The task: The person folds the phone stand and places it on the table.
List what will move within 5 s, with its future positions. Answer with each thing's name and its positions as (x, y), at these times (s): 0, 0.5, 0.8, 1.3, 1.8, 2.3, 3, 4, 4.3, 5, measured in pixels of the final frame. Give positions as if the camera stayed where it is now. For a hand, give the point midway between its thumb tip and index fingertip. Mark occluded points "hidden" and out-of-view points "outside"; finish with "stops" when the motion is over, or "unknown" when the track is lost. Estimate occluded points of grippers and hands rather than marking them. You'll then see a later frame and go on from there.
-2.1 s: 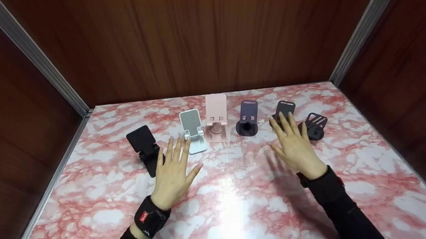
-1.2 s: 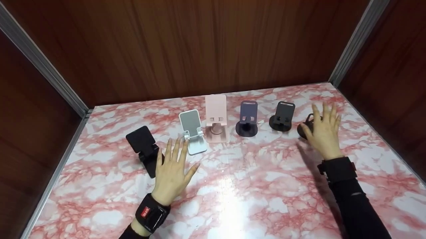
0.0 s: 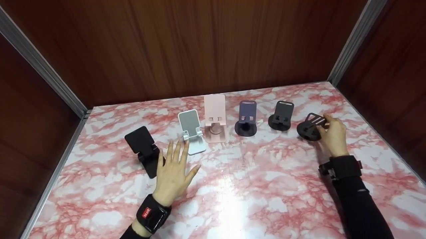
black phone stand with diagonal slots: (311, 127) (310, 130) (309, 131) (302, 130) (288, 134) (270, 142) (248, 148) (226, 144) stops
right hand: (325, 118) (321, 123) (318, 124) (310, 122) (297, 126) (279, 133) (256, 142) (234, 133) stops

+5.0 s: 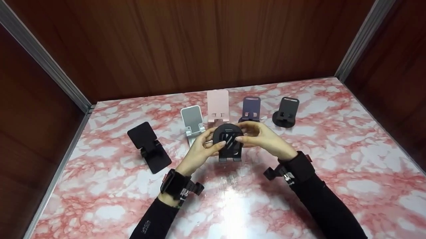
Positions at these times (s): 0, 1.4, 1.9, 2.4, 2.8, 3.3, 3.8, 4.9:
right hand: (240, 131) (239, 133) (238, 135) stops

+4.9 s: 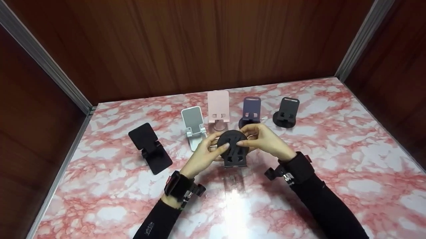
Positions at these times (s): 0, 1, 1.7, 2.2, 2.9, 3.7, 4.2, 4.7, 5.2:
black phone stand with diagonal slots: (234, 147) (268, 148) (291, 148) (297, 150) stops
left hand: (231, 137) (215, 138) (211, 144) (212, 146) (213, 147) (216, 148) (224, 149) unknown
right hand: (240, 138) (275, 138) (297, 138) (303, 139) (303, 141) (305, 134) (304, 120) (307, 110) (308, 112)

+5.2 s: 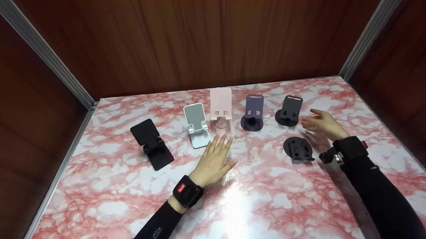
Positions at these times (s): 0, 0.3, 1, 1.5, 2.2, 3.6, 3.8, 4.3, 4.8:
dark gray round-base phone stand with solid plate: (290, 111) (290, 111) (289, 111) (289, 111) (291, 114) (278, 117) (274, 120) (270, 123) (263, 127)
right hand: (311, 111) (307, 111) (300, 110) (300, 111) (300, 113) (288, 117) (284, 119) (281, 122) (273, 125)

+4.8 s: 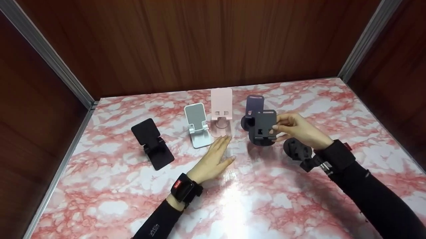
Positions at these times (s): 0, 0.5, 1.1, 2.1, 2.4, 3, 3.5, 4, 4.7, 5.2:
dark gray round-base phone stand with solid plate: (264, 127) (253, 133) (243, 139) (235, 144) (234, 145) (233, 146) (232, 146) (233, 146) (236, 144) (236, 143)
left hand: (236, 144) (234, 141) (231, 141) (226, 144) (226, 144) (224, 144) (223, 143) (224, 143) (225, 140) (223, 137)
right hand: (274, 125) (263, 130) (254, 137) (250, 143) (250, 145) (249, 147) (249, 148) (250, 146) (254, 146) (249, 143)

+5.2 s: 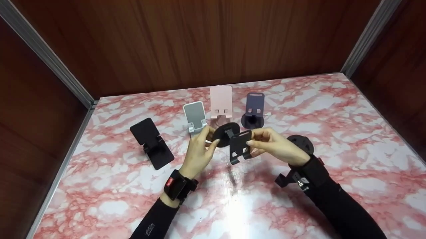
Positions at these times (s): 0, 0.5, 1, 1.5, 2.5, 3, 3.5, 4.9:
left hand: (222, 136) (224, 136) (228, 134) (233, 138) (232, 139) (233, 140) (232, 141) (234, 144)
right hand: (249, 142) (246, 131) (244, 134) (243, 135) (243, 138) (243, 138) (243, 140) (243, 145)

